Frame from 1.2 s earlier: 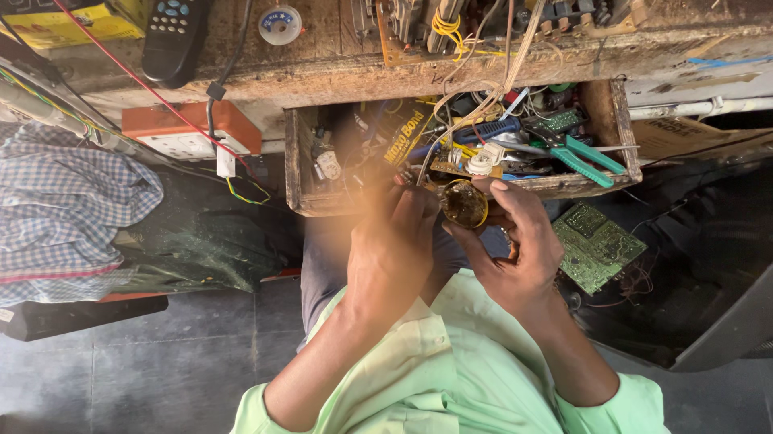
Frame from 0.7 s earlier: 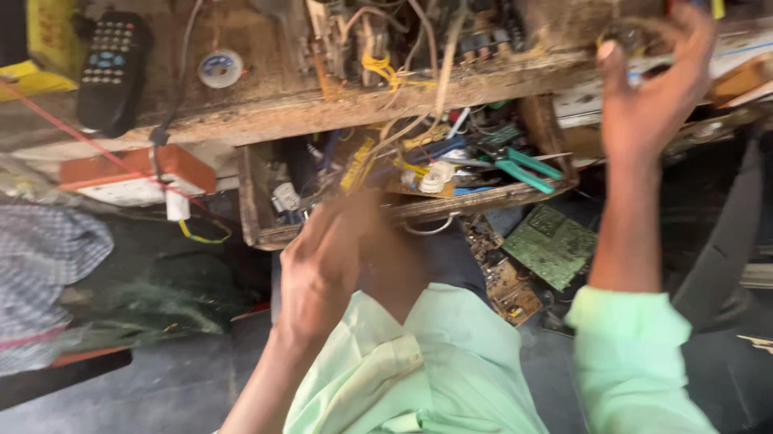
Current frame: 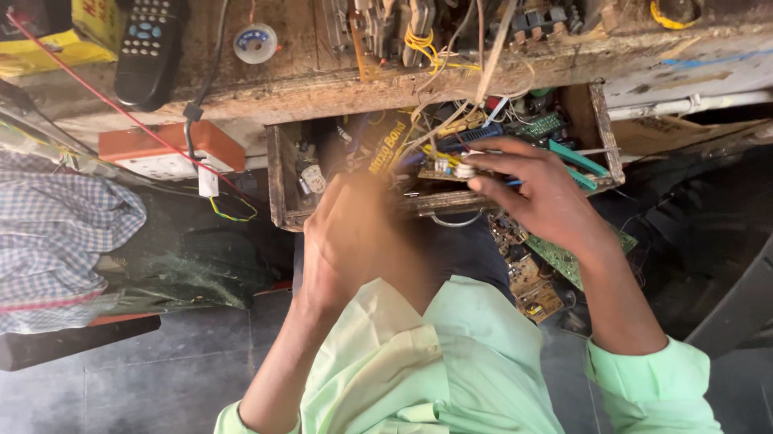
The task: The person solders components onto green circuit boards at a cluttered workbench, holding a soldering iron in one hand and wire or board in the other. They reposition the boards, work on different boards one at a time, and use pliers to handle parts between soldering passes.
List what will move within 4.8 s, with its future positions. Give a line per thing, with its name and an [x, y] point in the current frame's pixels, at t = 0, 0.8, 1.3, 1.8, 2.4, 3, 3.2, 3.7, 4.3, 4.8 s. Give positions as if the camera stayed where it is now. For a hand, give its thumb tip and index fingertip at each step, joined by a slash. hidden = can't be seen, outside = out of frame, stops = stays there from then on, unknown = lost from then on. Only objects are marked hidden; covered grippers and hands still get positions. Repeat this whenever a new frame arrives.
small green circuit board with wires: [449, 170] [467, 173] [464, 172] [459, 173] [466, 173] [462, 171] [465, 170] [470, 176] [469, 170] [464, 169]
left hand: [384, 212]/[385, 186] [445, 207]/[440, 194] [438, 206]/[439, 179] [426, 206]/[419, 150] [444, 207]/[442, 192] [439, 200]/[435, 193] [441, 202]/[434, 197] [444, 206]/[439, 201] [438, 198]/[439, 184] [449, 201]/[443, 198]
right hand: [471, 185]/[464, 157] [502, 155]/[494, 184] [497, 154]/[491, 181] [491, 160]/[484, 170] [491, 152]/[490, 177] [490, 168]/[486, 146] [492, 173]/[494, 141] [494, 178]/[498, 148] [587, 164]/[597, 135] outside

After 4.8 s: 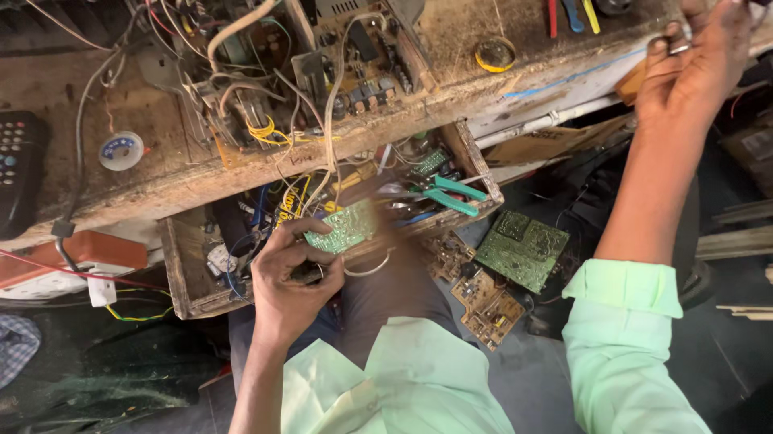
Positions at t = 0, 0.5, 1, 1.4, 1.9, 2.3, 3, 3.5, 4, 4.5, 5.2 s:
small green circuit board with wires: [342, 228] [344, 222] [346, 220] [348, 218] [347, 218] [348, 218] [347, 218] [348, 218] [356, 216] stops
black-handled soldering iron: [688, 46] [644, 34] [598, 23] [553, 24] [556, 20] [548, 23] [589, 2] [582, 5] [536, 156] [534, 190] [456, 223]
left hand: [338, 260]/[330, 259] [340, 254]/[333, 251] [343, 253]/[335, 249] [343, 254]/[336, 248] [343, 254]/[336, 249] [343, 254]/[336, 249] [344, 253]/[335, 249] [344, 252]/[336, 249] [344, 252]/[334, 225] [348, 251]/[341, 246] [347, 251]/[337, 249]
right hand: outside outside [636, 9]/[622, 23] [590, 6]/[582, 23] [592, 6]/[580, 26] [585, 9]/[575, 21] outside/[606, 12] [618, 0]/[600, 12] [601, 105]/[584, 118] [576, 197]/[559, 198] [474, 219]/[473, 215]

